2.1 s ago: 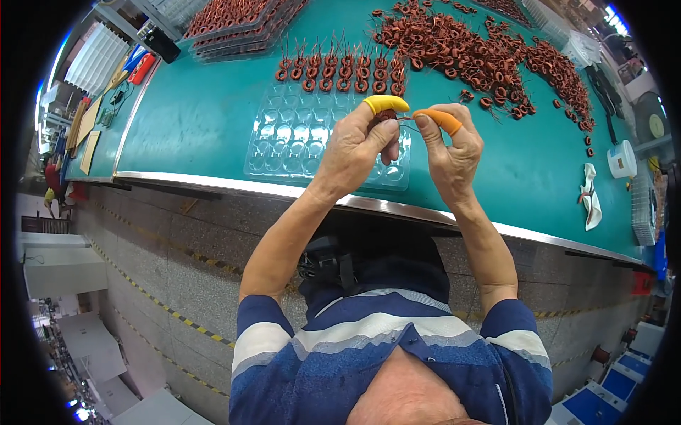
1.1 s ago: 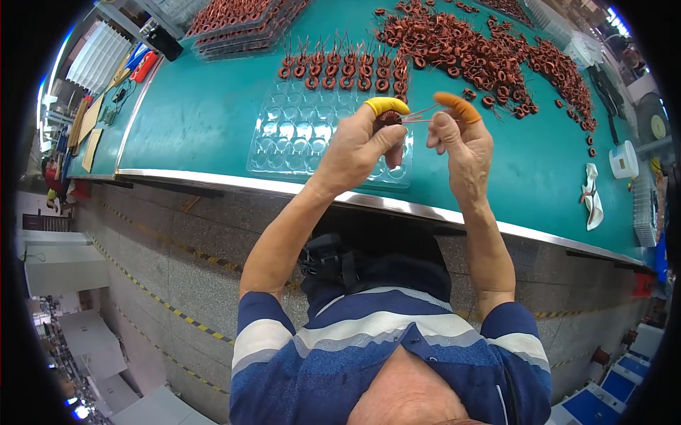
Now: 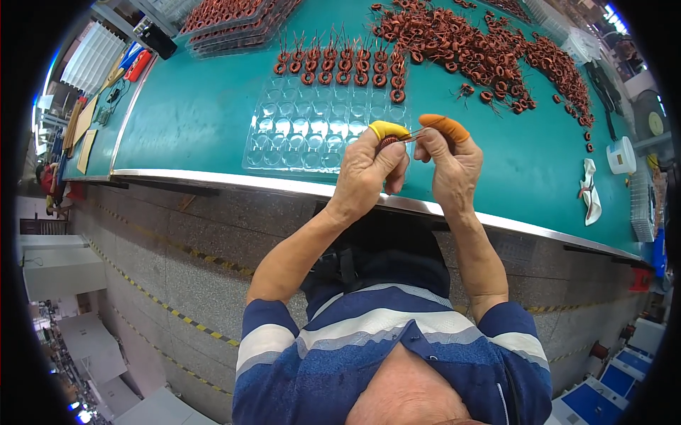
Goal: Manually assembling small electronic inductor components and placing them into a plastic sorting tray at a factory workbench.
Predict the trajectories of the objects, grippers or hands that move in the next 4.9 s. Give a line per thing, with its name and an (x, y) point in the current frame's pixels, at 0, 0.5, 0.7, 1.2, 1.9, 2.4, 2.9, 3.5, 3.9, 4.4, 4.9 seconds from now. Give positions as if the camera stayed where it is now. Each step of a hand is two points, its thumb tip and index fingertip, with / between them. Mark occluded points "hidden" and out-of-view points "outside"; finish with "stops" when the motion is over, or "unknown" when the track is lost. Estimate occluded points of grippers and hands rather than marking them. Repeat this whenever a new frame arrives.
copper-wound ring inductor: (389, 142) (378, 133) (390, 136) (382, 144) (380, 141) (326, 121) (289, 77) stops
copper-wound ring inductor: (466, 90) (466, 90) (466, 90) (466, 90) (466, 90) (466, 90) (463, 88) (429, 96) (380, 120) (379, 145) (387, 163)
left hand: (400, 143)/(406, 139) (387, 131)/(394, 131) (397, 138)/(393, 120) (394, 159)/(386, 138) (384, 139)/(395, 139) (334, 116)/(341, 111) (289, 69)/(286, 67) (380, 106)/(381, 81) (391, 128)/(391, 116) (387, 151)/(388, 142) (399, 173)/(401, 154)
right hand: (428, 129)/(422, 120) (432, 127)/(423, 127) (413, 130)/(404, 138) (399, 141)/(400, 145) (398, 135)/(397, 125) (469, 101)/(475, 86) (469, 98)/(473, 89) (439, 105)/(432, 103) (413, 123)/(412, 126) (425, 134)/(426, 128) (417, 138)/(412, 136)

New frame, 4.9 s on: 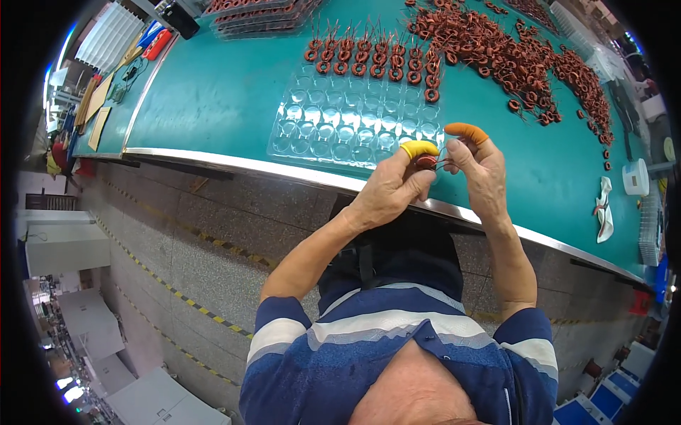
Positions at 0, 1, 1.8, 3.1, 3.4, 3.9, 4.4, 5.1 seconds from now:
copper-wound ring inductor: (426, 163) (422, 156) (397, 146) (411, 174) (405, 174) (417, 186) (407, 178) (413, 184)
left hand: (430, 173)/(433, 154) (431, 159)/(435, 151) (409, 154)/(410, 132) (422, 182)/(417, 161) (412, 168)/(418, 170) (427, 190)/(421, 181) (418, 178)/(421, 180) (415, 197)/(420, 170)
right hand: (451, 140)/(445, 137) (453, 150)/(457, 149) (446, 149)/(440, 141) (445, 146)/(438, 156) (438, 162)/(434, 165) (449, 168)/(443, 162) (470, 155)/(447, 157) (437, 167)/(429, 179)

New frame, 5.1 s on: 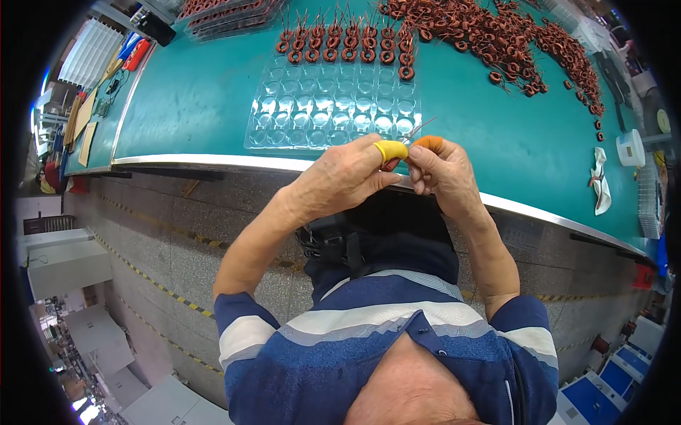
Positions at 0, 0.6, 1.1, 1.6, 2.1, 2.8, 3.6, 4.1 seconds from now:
copper-wound ring inductor: (390, 164) (384, 152) (379, 149) (389, 156) (386, 153) (257, 72) (278, 59) (278, 59)
left hand: (394, 177)/(397, 149) (398, 160)/(389, 147) (384, 147)/(389, 128) (398, 160)/(402, 140) (390, 155)/(399, 141) (270, 64)/(271, 61) (260, 48)/(259, 40) (401, 100)/(413, 48)
right hand: (415, 144)/(409, 157) (411, 145)/(409, 153) (415, 147)/(419, 133) (408, 155)/(416, 135) (407, 146)/(405, 140) (446, 138)/(444, 130) (444, 137)/(438, 131) (505, 91)/(510, 85)

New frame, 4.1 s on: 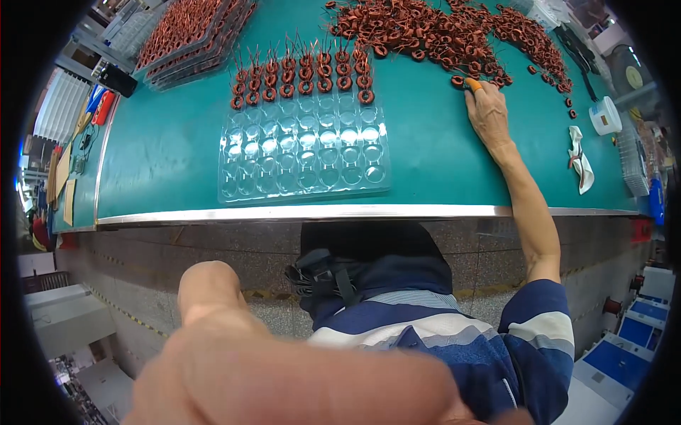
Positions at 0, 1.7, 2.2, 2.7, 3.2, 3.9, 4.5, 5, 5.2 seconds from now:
copper-wound ring inductor: (458, 82) (402, 163) (384, 179) (375, 171) (351, 183) (352, 170) (351, 180) (351, 192) (348, 191)
left hand: (350, 195)/(356, 133) (393, 171)/(406, 159) (396, 206)/(395, 179) (382, 192)/(381, 174) (368, 195)/(371, 184) (368, 188)/(366, 175) (364, 201)/(359, 180) (360, 204)/(364, 193) (359, 208)/(366, 197)
right hand: (473, 95)/(478, 88) (428, 171)/(423, 162) (408, 171)/(398, 165) (401, 199)/(403, 188) (402, 180)/(399, 173) (395, 155)/(379, 154) (400, 174)/(381, 183) (384, 183)/(377, 184) (383, 202)/(378, 193)

